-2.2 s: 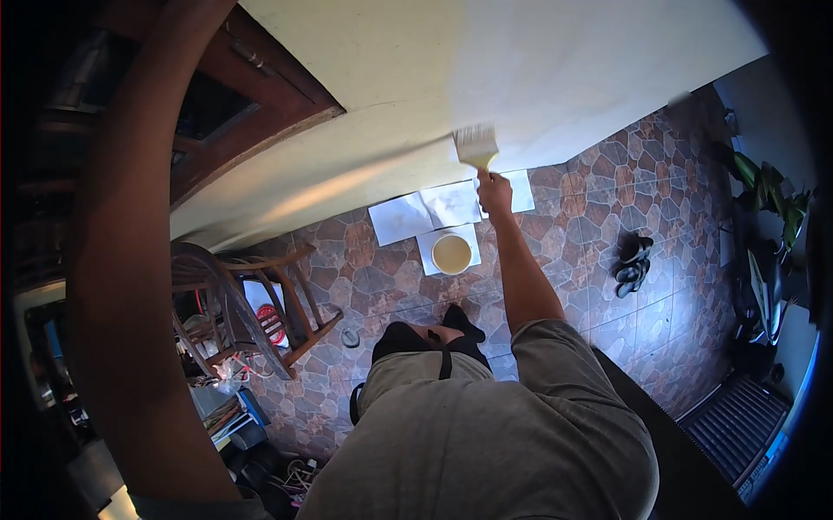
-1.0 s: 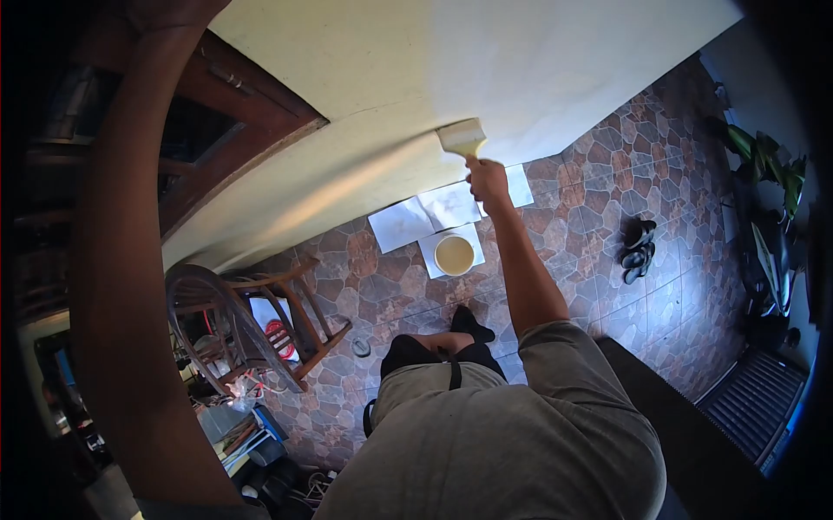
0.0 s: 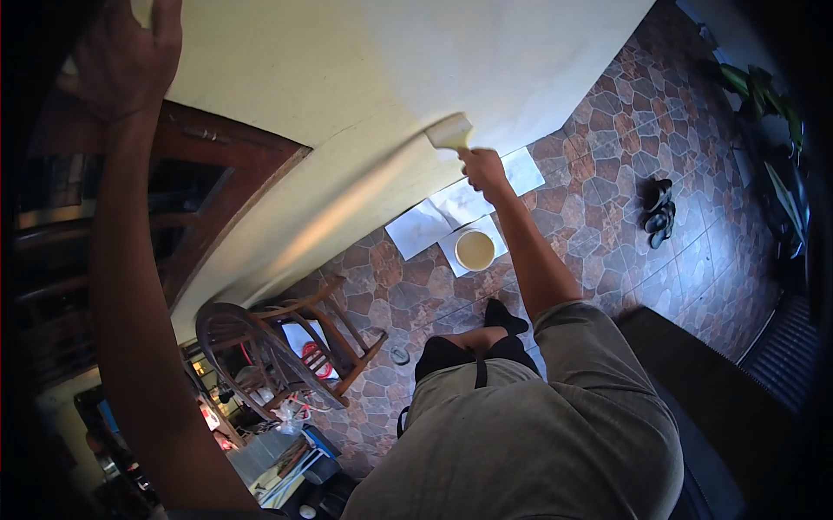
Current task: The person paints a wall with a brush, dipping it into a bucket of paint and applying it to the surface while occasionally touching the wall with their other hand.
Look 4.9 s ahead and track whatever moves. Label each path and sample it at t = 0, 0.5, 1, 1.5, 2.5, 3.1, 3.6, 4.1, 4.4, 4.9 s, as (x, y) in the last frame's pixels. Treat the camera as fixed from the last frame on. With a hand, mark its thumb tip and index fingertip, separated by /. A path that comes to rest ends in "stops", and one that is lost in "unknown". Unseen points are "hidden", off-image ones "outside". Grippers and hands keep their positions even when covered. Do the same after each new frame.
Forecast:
wide paintbrush with pale yellow handle: (452, 135) (411, 66) (424, 64) (438, 82) (454, 133) (404, 23) (443, 80) (457, 103) (451, 116) (405, 20)
right hand: (461, 153)/(463, 168) (433, 101)/(433, 108) (438, 86)/(441, 111) (448, 109)/(451, 124) (459, 144)/(463, 163) (431, 62)/(435, 86) (448, 101)/(455, 118) (465, 128)/(470, 142) (449, 131)/(459, 146) (433, 62)/(429, 91)

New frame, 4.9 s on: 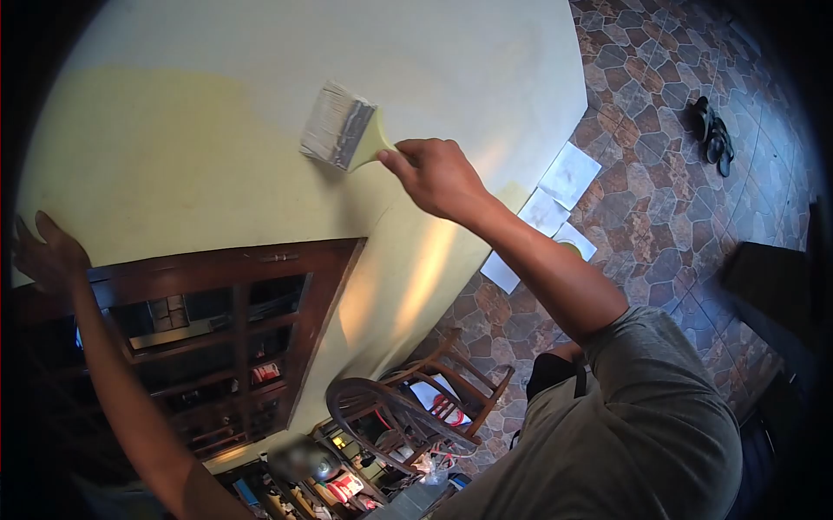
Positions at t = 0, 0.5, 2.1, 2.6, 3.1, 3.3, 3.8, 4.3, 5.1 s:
wide paintbrush with pale yellow handle: (351, 134) (503, 194) hidden hidden (474, 185) (419, 161) (397, 135) (415, 162) (529, 202)
right hand: (386, 154)/(404, 170) (507, 201)/(518, 207) unknown

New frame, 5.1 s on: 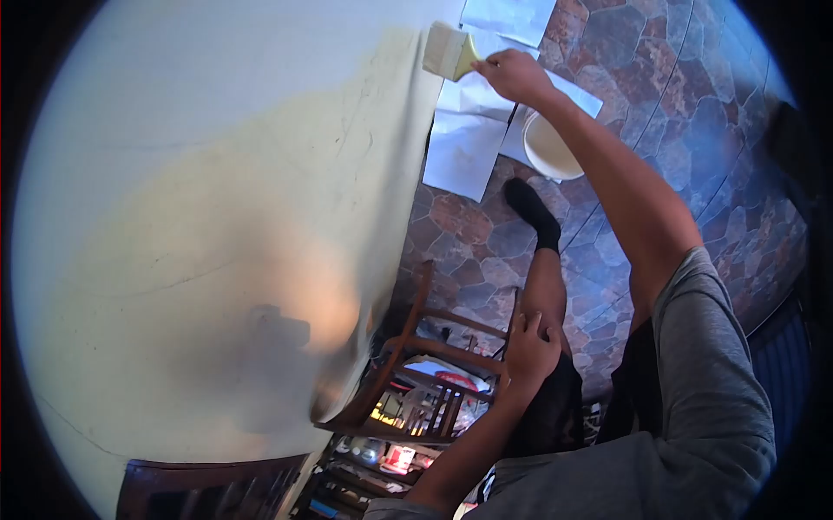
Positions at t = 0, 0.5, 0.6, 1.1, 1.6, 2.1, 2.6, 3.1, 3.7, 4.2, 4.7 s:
wide paintbrush with pale yellow handle: (454, 55) (271, 64) (345, 50) (413, 49) (460, 64) (357, 46) (418, 65) (337, 62) (447, 67) (387, 52) (444, 55)
left hand: (549, 329)/(535, 311) (552, 331)/(540, 314) (550, 333)/(538, 314) (632, 317)/(625, 313) (553, 420)/(550, 405) (660, 396)/(666, 381) (656, 405)/(665, 386) (650, 448)/(658, 447) (606, 296)/(608, 277) (575, 268)/(573, 244) (602, 275)/(600, 254)
right hand: (469, 66)/(483, 72) (354, 96)/(392, 123) (400, 62)/(414, 78) (440, 60)/(451, 65) (472, 76)/(487, 83) (402, 62)/(421, 70) (437, 71)/(454, 77) (365, 71)/(385, 73) (466, 71)/(481, 80) (425, 59)/(426, 58) (452, 54)/(466, 62)

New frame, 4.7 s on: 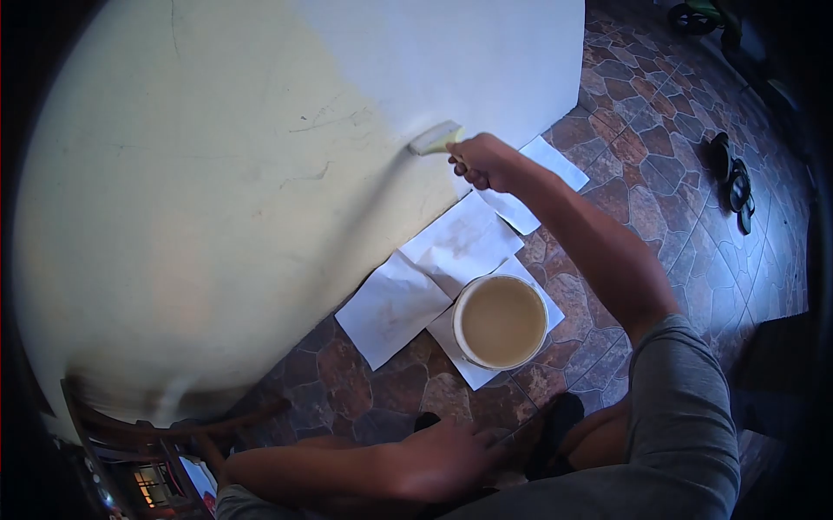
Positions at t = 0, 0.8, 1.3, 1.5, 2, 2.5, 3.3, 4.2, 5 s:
wide paintbrush with pale yellow handle: (439, 139) (435, 158) (437, 178) (445, 179) (429, 142) (441, 148) (456, 193) (457, 194) (462, 198)
left hand: (490, 480)/(496, 454) (455, 470)/(445, 462) (458, 479)/(448, 469) (459, 479)/(448, 470) (459, 468)/(448, 460) (451, 460)/(444, 454) (477, 465)/(479, 450) (456, 465)/(461, 455) (447, 449)/(448, 439)
right hand: (446, 142)/(452, 160) (450, 159)/(455, 180) (451, 191)/(456, 213) (458, 183)/(462, 201) (445, 156)/(450, 182) (454, 151)/(460, 171) (467, 200)/(472, 219) (463, 199)/(468, 216) (477, 207)/(485, 222)

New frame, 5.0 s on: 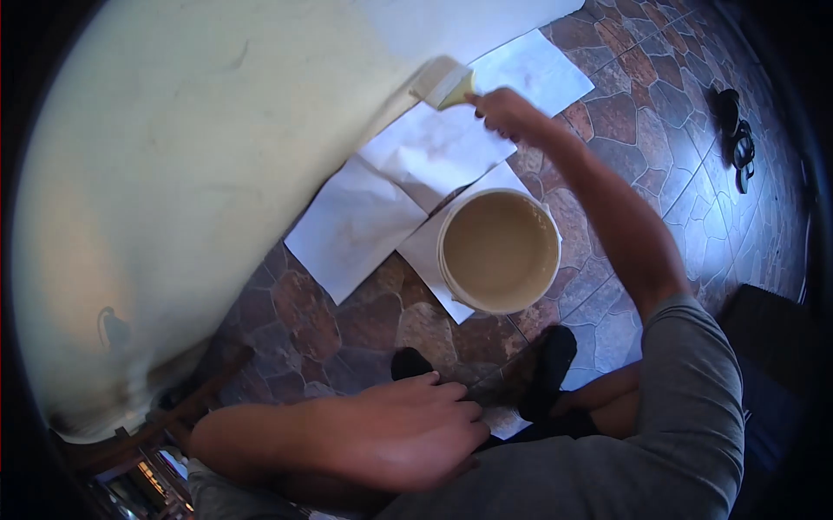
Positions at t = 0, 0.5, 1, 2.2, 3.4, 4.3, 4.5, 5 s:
wide paintbrush with pale yellow handle: (446, 86) (517, 257) (495, 251) (530, 239) (418, 16) (437, 87) (424, 27) (405, 22)
left hand: (465, 465)/(459, 440) (456, 482)/(451, 463) (415, 495)/(447, 476) (458, 490)/(452, 466) (456, 445)/(455, 422) (457, 452)/(454, 423) (459, 450)/(457, 422) (468, 461)/(469, 434)
right hand: (468, 99)/(477, 119) (538, 229)/(559, 210) (511, 241)/(513, 244) (563, 221)/(574, 207) (463, 11)/(478, 50) (445, 93)/(453, 108) (441, 30)/(449, 58) (430, 48)/(434, 72)

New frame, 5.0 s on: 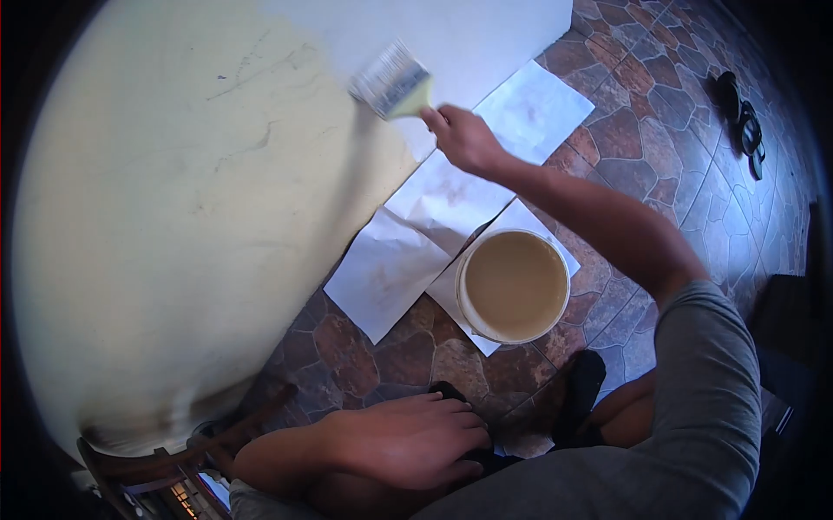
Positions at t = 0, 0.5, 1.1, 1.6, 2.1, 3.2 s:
wide paintbrush with pale yellow handle: (400, 88) (369, 38) (434, 129) outside (432, 105) outside
left hand: (471, 470)/(476, 448) (473, 473)/(471, 450) (470, 497)/(470, 467) (479, 490)/(473, 463) (475, 495)/(477, 467) (472, 471)/(480, 448)
right hand: (424, 110)/(434, 129) (391, 25)/(399, 50) (451, 135)/(458, 157) outside (443, 106)/(452, 127) outside

